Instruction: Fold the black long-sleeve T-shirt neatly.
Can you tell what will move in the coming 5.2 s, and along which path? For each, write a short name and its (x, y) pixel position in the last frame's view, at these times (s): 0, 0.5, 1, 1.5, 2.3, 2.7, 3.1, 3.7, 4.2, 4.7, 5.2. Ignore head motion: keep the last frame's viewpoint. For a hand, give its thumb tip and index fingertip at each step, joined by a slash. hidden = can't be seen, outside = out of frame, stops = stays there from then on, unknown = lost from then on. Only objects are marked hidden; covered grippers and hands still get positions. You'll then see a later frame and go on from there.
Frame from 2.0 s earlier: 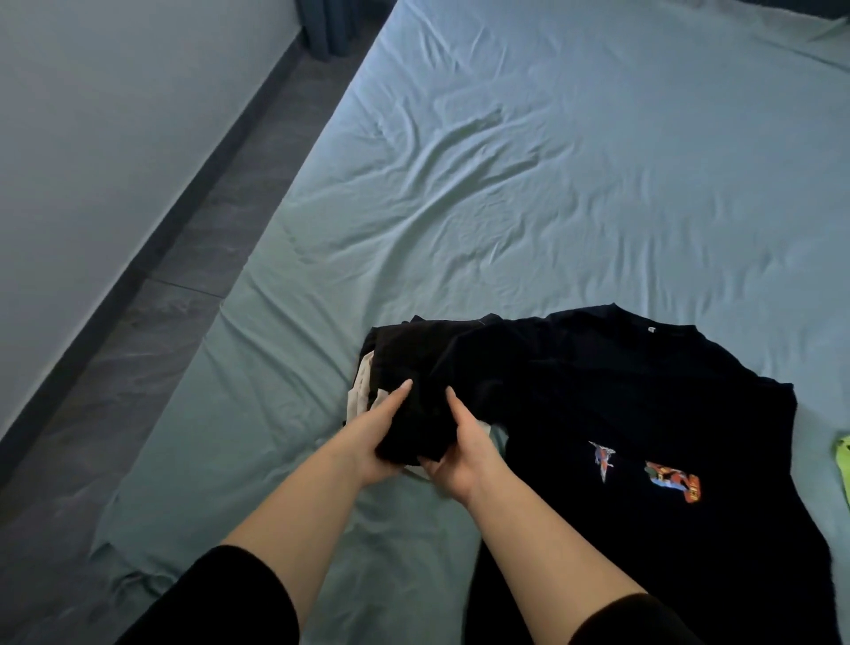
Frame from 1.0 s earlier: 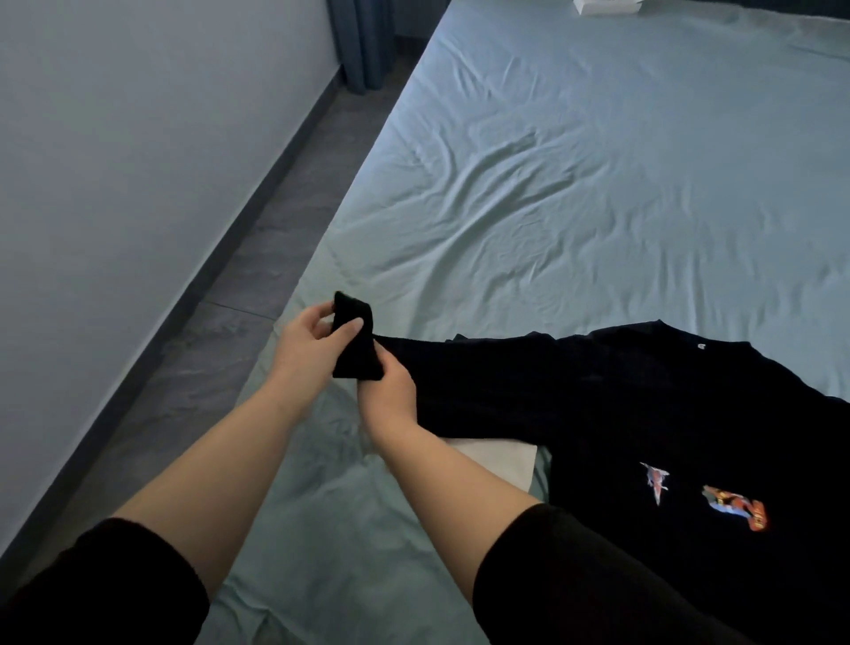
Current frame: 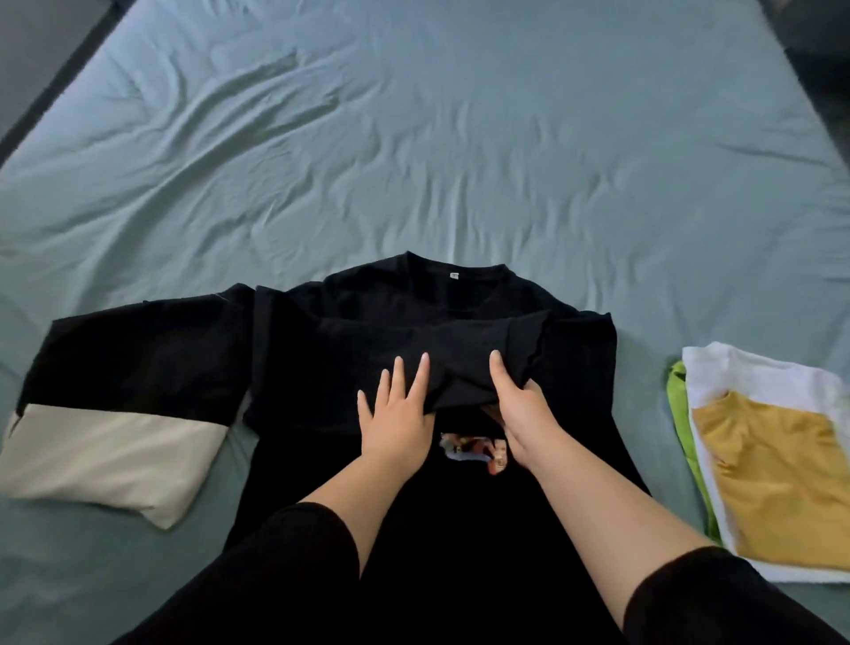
black long-sleeve T-shirt: (445, 499) (450, 499) (450, 491) (444, 495) (422, 481) (428, 486) (431, 486) (432, 473) (443, 471) (452, 473) (452, 461)
left hand: (427, 409)/(422, 351) (465, 418)/(460, 371) (375, 380)/(359, 339) (414, 551)/(384, 485) outside outside outside outside (318, 640)/(349, 638) outside (224, 622)/(216, 593)
right hand: (489, 347)/(495, 369) (576, 375)/(577, 362) (471, 380)/(479, 344) (434, 541)/(454, 493) outside outside outside outside (569, 641)/(543, 592) outside/(433, 644) (441, 612)/(450, 613)

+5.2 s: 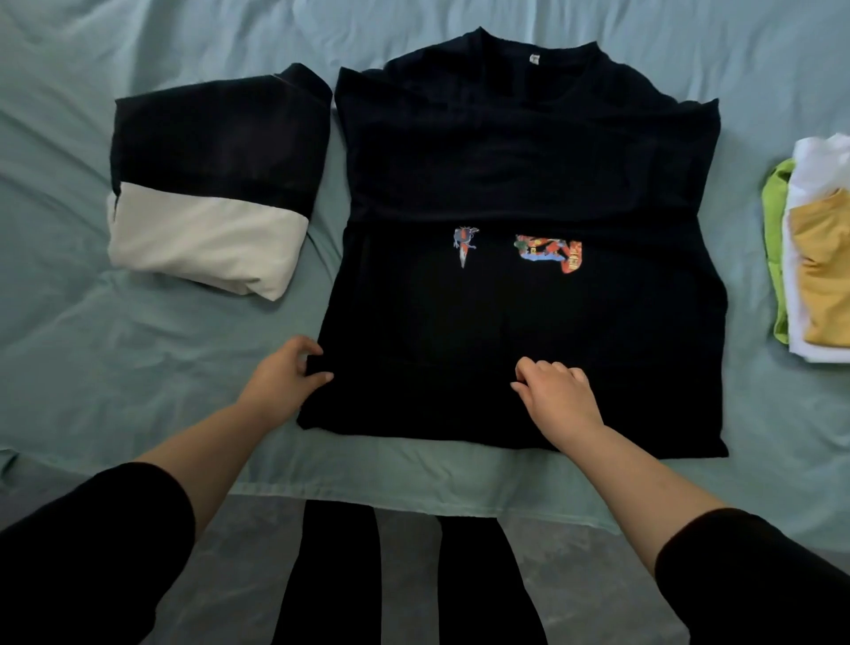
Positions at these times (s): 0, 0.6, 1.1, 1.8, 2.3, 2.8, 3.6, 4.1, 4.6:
black long-sleeve T-shirt: (525, 259) (515, 258) (517, 246) (519, 210) (518, 188) (518, 188) (506, 171) (514, 173) (514, 173)
left hand: (330, 377)/(319, 358) (445, 371)/(432, 361) (446, 276)/(428, 277) (431, 79)/(423, 82) (482, 90)/(473, 39) (447, 120)/(416, 72) (624, 144)/(509, 134) (619, 150)/(510, 138) (608, 166)/(509, 137)
right hand: (513, 379)/(521, 381) (571, 377)/(597, 385) (607, 298)/(628, 301) (640, 112)/(636, 123) (561, 106)/(581, 65) (570, 134)/(598, 96) (691, 106)/(707, 132) (752, 111)/(771, 74) (621, 141)/(639, 111)

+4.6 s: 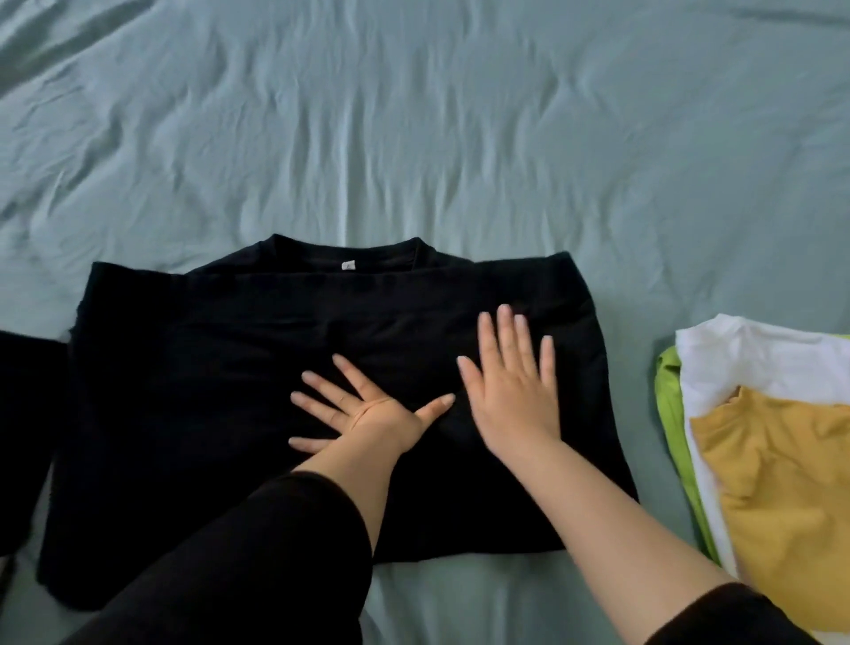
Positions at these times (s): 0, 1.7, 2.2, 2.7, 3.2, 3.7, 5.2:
black long-sleeve T-shirt: (339, 412) (411, 577) (382, 613) (310, 613) (222, 634) (214, 623) outside
left hand: (458, 382)/(326, 358) outside (458, 628)/(452, 578) (384, 573)/(386, 544) (102, 549)/(116, 534) (216, 559)/(205, 485) unknown

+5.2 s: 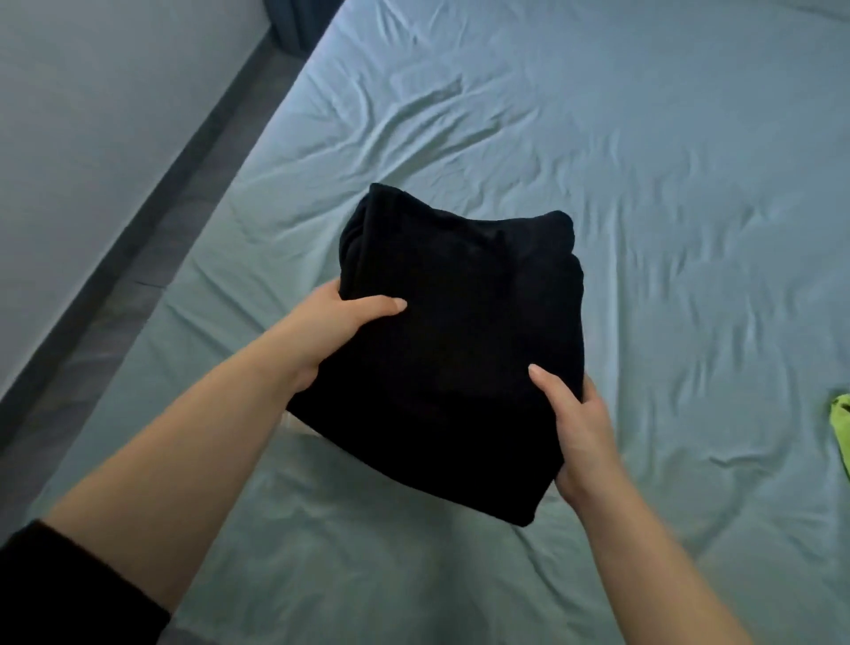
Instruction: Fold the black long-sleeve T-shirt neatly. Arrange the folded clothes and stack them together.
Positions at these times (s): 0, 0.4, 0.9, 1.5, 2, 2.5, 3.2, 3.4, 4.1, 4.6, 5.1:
black long-sleeve T-shirt: (445, 352) (384, 385) (384, 370) (384, 370) (384, 370) (384, 370) (384, 370) hidden hidden hidden hidden
stack of folded yellow, white and green clothes: (842, 428) (842, 428) (842, 428) (842, 428) (842, 428) (842, 428) (842, 428) outside outside outside outside
left hand: (404, 302)/(394, 288) (318, 367)/(292, 364) (336, 441)/(345, 371) outside outside outside outside outside outside outside unknown
right hand: (530, 366)/(534, 350) (423, 431)/(466, 405) (406, 442)/(422, 403) outside outside outside outside outside outside outside unknown

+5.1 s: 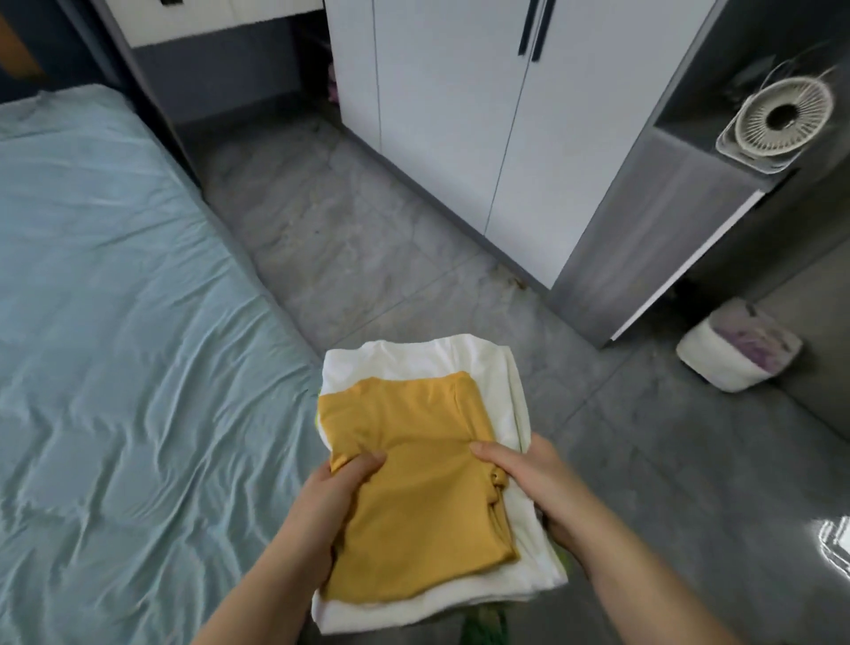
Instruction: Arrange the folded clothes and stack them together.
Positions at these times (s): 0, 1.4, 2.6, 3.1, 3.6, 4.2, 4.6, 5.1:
stack of folded yellow, white and green clothes: (428, 479) (351, 88) (150, 12) (127, 57) (127, 148) (120, 138) stops
left hand: (383, 452)/(375, 454) (326, 65)/(326, 80) (125, 5)/(129, 13) (113, 59)/(117, 70) (128, 154)/(138, 167) (134, 139)/(108, 148) (143, 130)/(122, 142) (198, 91)/(193, 90)
right hand: (468, 447)/(473, 432) (359, 54)/(357, 67) outside/(153, 6) (111, 44)/(113, 56) (119, 131)/(113, 137) (128, 131)/(99, 126) (127, 114)/(128, 124) (158, 84)/(162, 82)

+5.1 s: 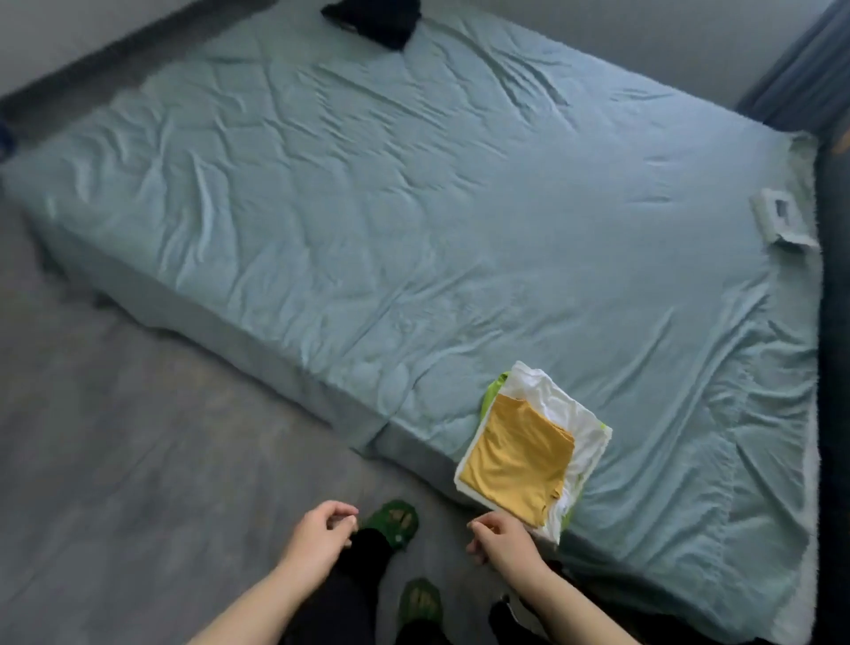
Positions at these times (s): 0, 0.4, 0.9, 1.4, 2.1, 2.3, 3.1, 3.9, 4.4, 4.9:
left hand: (346, 526)/(355, 522) outside outside outside outside outside outside outside outside outside
right hand: (474, 529)/(468, 538) (338, 540)/(339, 557) (128, 454)/(127, 466) (16, 305)/(4, 310) outside outside outside outside outside outside

